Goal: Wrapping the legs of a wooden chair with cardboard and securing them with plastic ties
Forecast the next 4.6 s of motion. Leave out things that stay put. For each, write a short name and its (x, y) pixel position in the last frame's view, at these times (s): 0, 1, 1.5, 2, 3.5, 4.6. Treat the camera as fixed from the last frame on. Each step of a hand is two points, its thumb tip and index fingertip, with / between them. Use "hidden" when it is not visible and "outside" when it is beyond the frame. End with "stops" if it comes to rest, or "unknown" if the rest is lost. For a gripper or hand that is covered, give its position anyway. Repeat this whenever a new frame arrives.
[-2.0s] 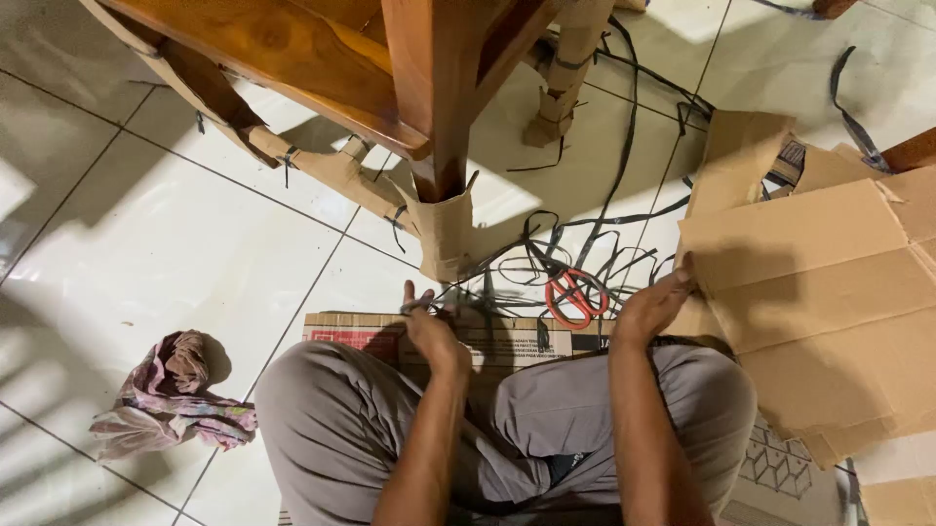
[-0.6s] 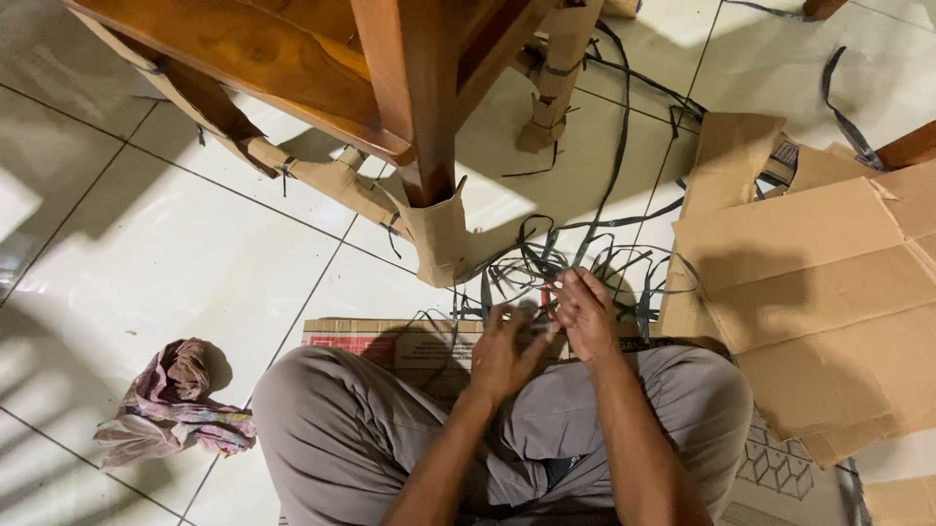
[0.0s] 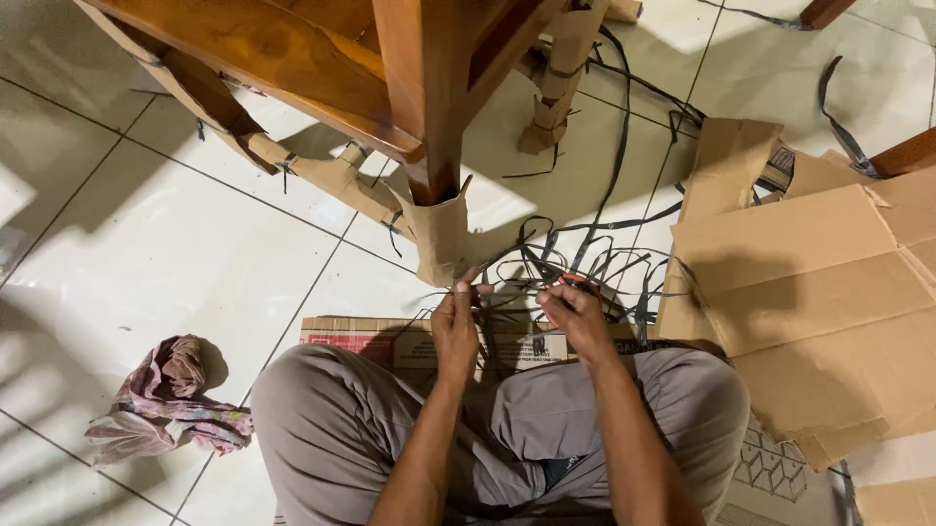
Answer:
black plastic tie string: (515, 292) (507, 295) (520, 290) (513, 293) (480, 291) (463, 290)
cardboard leg sleeve: (439, 238) (439, 238) (439, 238) (438, 216) (447, 206) (444, 209)
left hand: (458, 285)/(473, 268) (499, 297)/(500, 285) (464, 261)/(393, 233) (471, 196)/(428, 181) (458, 206)/(453, 190) (407, 160)/(430, 145)
right hand: (534, 297)/(535, 299) (513, 310)/(507, 299) (532, 291)/(528, 300) (514, 299)/(515, 308) (419, 203)/(458, 174) (401, 206)/(437, 180)

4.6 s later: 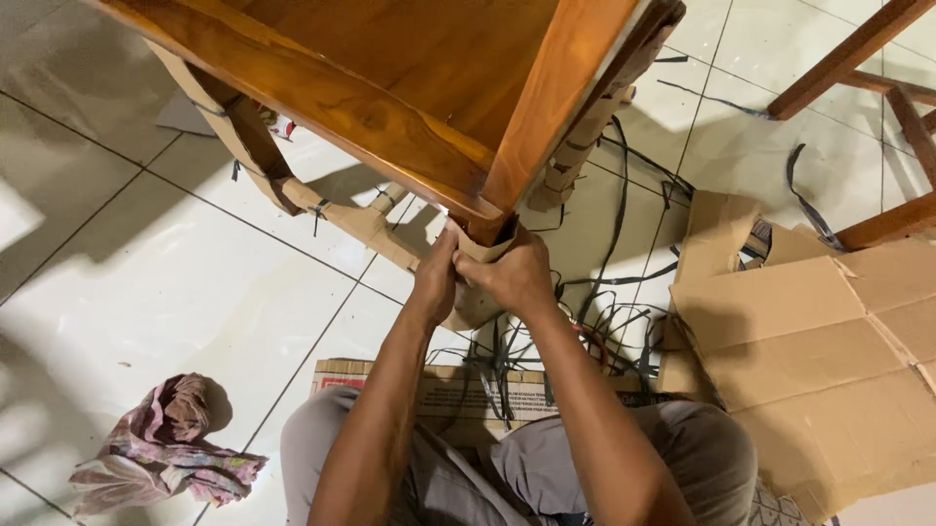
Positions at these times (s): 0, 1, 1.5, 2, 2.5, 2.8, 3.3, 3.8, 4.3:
black plastic tie string: (500, 339) (500, 339) (501, 337) (500, 335) (496, 338) (500, 340) (469, 284) (478, 284) (482, 294)
left hand: (464, 219)/(477, 204) (465, 222)/(456, 184) (466, 216)/(480, 204) (471, 215)/(491, 215) (442, 219)/(447, 225) (442, 253)/(451, 255) (465, 274)/(469, 281) (472, 278)/(477, 284) (479, 290)/(481, 297)
right hand: (449, 258)/(479, 235) (451, 254)/(487, 227) (455, 257)/(485, 231) (456, 261)/(486, 234) (454, 258)/(482, 238) (450, 257)/(474, 236) (502, 268)/(508, 238) (487, 289)/(495, 277) (493, 315)/(475, 301)

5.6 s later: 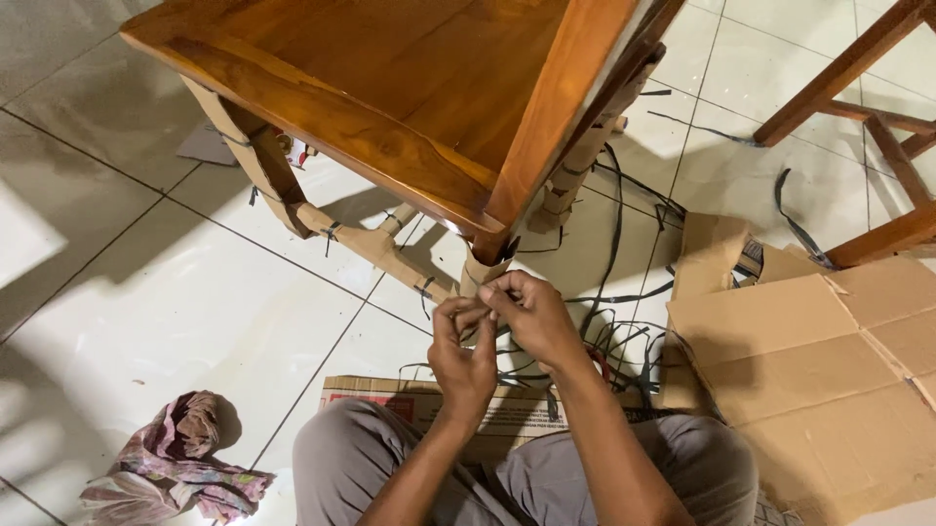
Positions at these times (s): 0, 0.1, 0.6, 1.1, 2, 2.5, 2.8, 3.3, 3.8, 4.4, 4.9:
black plastic tie string: (481, 304) (481, 301) (484, 298) (489, 301) (478, 294) (490, 296) (482, 287) (484, 281) (478, 283) (473, 290) (474, 289)
left hand: (492, 314)/(476, 300) (485, 308)/(466, 294) (479, 298)/(489, 299) (487, 296)/(487, 296) (488, 298)/(484, 295) (482, 294)/(476, 295) (452, 279)/(460, 301) (466, 262)/(455, 290) (437, 253)/(444, 285) (416, 252)/(433, 276) (415, 231)/(424, 256)
right hand: (482, 290)/(478, 295) (483, 288)/(480, 294) (491, 304)/(486, 306) (498, 299)/(496, 298) (481, 290)/(503, 279) (507, 290)/(510, 282) (528, 271)/(521, 273) (520, 261)/(537, 272) (498, 279)/(493, 283) (473, 286)/(487, 301) (488, 288)/(493, 300)

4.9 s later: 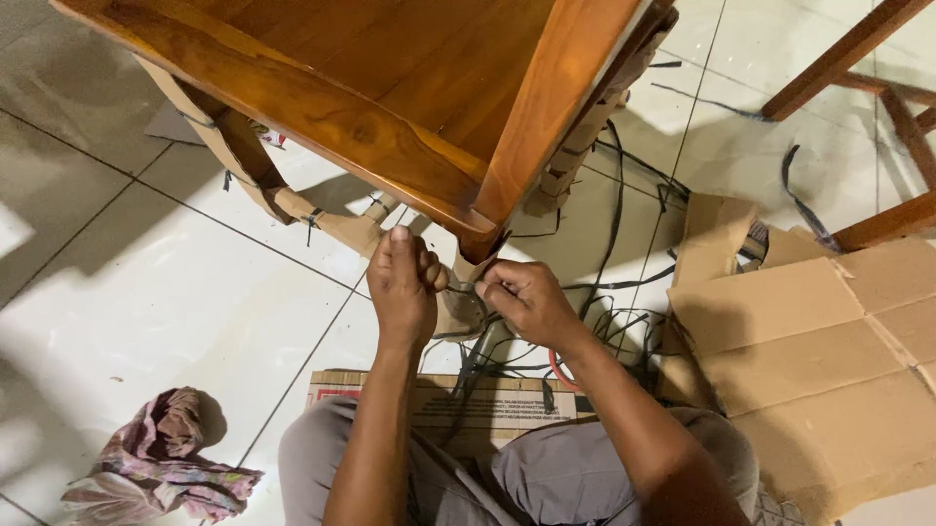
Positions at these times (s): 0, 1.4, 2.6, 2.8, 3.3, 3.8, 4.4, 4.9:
left hand: (400, 227)/(410, 255) (461, 293)/(467, 293) (461, 297)/(471, 290) (458, 297)/(475, 295) (479, 303)/(477, 299) (475, 314)/(474, 308) (457, 311)/(458, 311) (458, 294)/(464, 284)
right hand: (481, 287)/(486, 300) (478, 290)/(471, 279) (475, 315)/(470, 302) (474, 317)/(470, 304) (478, 300)/(478, 297) (480, 301)/(485, 305) (466, 303)/(457, 299) (470, 293)/(466, 293)

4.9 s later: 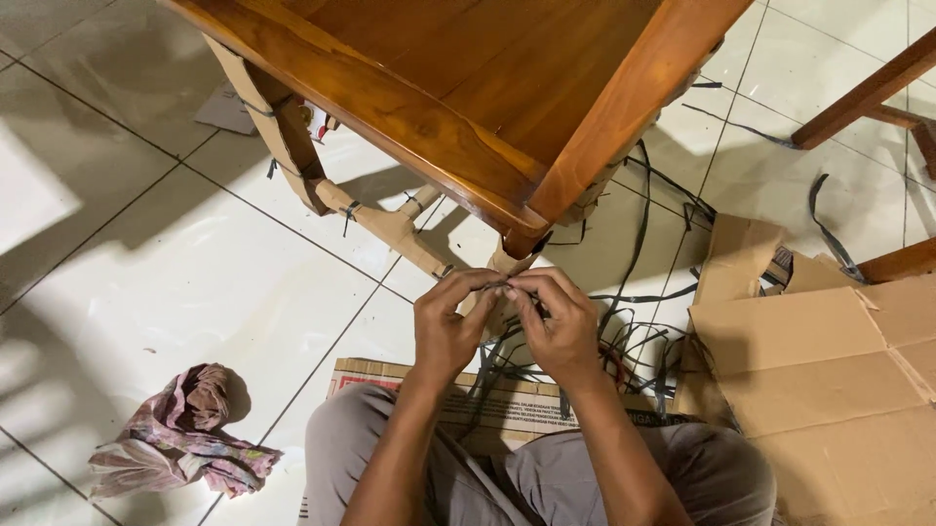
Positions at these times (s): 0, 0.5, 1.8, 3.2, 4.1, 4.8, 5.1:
black plastic tie string: (503, 286) (506, 283) (502, 282) (510, 298) (513, 322) (522, 332) (522, 336)
left hand: (497, 288)/(504, 279) (496, 283)/(500, 278) (498, 288)/(497, 283) (496, 271)/(492, 269) (508, 294)/(501, 290) (498, 309)/(497, 311) (489, 312)/(486, 315)
right hand: (510, 288)/(505, 287) (516, 284)/(513, 281) (508, 283)/(500, 280) (527, 314)/(518, 311) (522, 341)/(513, 327) (580, 385)/(593, 364) (594, 380)/(593, 366)

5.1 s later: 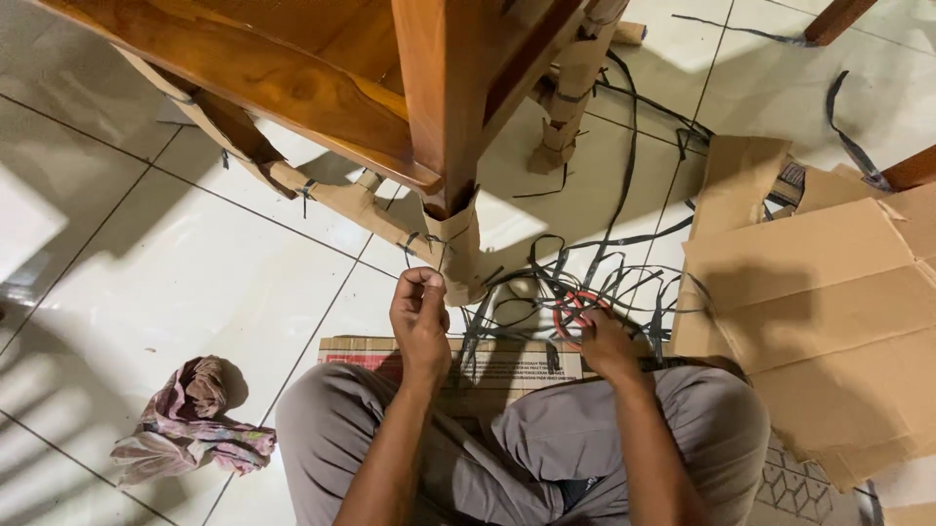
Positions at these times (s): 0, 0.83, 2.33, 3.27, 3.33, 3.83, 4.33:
red-handled scissors: (575, 310) (554, 338) (550, 322) (539, 321) (538, 321) (528, 321) (522, 325)
black plastic tie string: (475, 300) (473, 301) (512, 293) (540, 297) (541, 298) (548, 295) (523, 294)
left hand: (437, 279)/(435, 282) (438, 281)/(440, 277) (546, 340)/(543, 330) (526, 334)/(531, 334) (527, 336)/(532, 334) (511, 331)/(511, 328) (516, 342)/(514, 346)
right hand: (577, 334)/(577, 319) (544, 351)/(539, 347) (552, 335)/(544, 332) (551, 325)/(558, 325) (554, 325)/(556, 324) (607, 313)/(628, 315) (529, 341)/(537, 321)

